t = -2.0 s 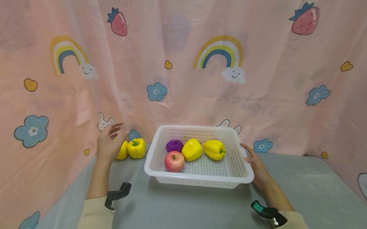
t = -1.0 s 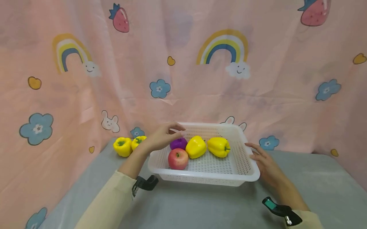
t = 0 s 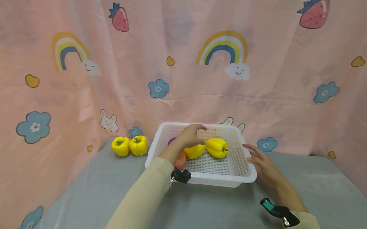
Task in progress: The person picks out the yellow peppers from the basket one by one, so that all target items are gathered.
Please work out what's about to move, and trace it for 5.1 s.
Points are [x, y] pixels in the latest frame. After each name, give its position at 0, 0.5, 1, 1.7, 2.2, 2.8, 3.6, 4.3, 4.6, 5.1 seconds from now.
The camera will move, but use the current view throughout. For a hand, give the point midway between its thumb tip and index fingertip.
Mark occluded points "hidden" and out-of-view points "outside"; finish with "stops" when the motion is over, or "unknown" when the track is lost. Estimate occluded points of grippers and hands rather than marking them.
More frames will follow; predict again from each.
yellow bell pepper: [194, 149] [194, 149] [194, 149] [194, 149] [196, 148] [197, 142] [185, 131] [161, 135] [153, 140] [145, 143]
left hand: [210, 136] [213, 138] [208, 134] [207, 141] [209, 142] [210, 138] [193, 126] [167, 130] [159, 135] [151, 138]

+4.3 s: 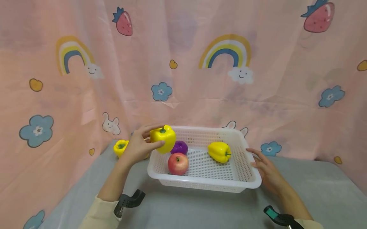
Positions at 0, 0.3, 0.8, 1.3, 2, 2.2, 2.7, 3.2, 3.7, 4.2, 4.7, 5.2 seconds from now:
yellow bell pepper: [163, 139] [156, 144] [148, 146] [147, 144] [141, 145] [139, 148] [140, 154] [138, 158] [137, 161] stops
left hand: [170, 134] [162, 139] [153, 142] [153, 139] [146, 141] [145, 143] [146, 151] [144, 155] stops

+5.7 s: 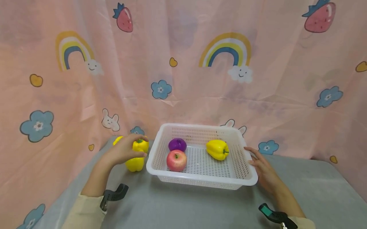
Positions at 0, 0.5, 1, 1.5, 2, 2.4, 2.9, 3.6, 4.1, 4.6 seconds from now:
left hand: [153, 147] [173, 140] [201, 137] [220, 142] [232, 149] [235, 150] [230, 152] [230, 153] [233, 151] [233, 150]

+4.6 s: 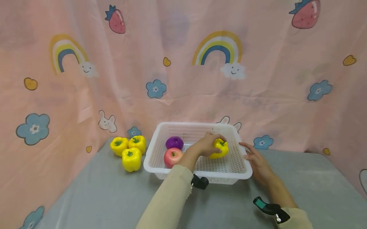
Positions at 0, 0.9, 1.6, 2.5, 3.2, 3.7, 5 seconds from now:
yellow bell pepper: [218, 149] [216, 143] [197, 139] [151, 143] [119, 138] [111, 144] [109, 162]
left hand: [229, 146] [224, 139] [203, 137] [157, 142] [124, 136] [116, 141] [114, 156]

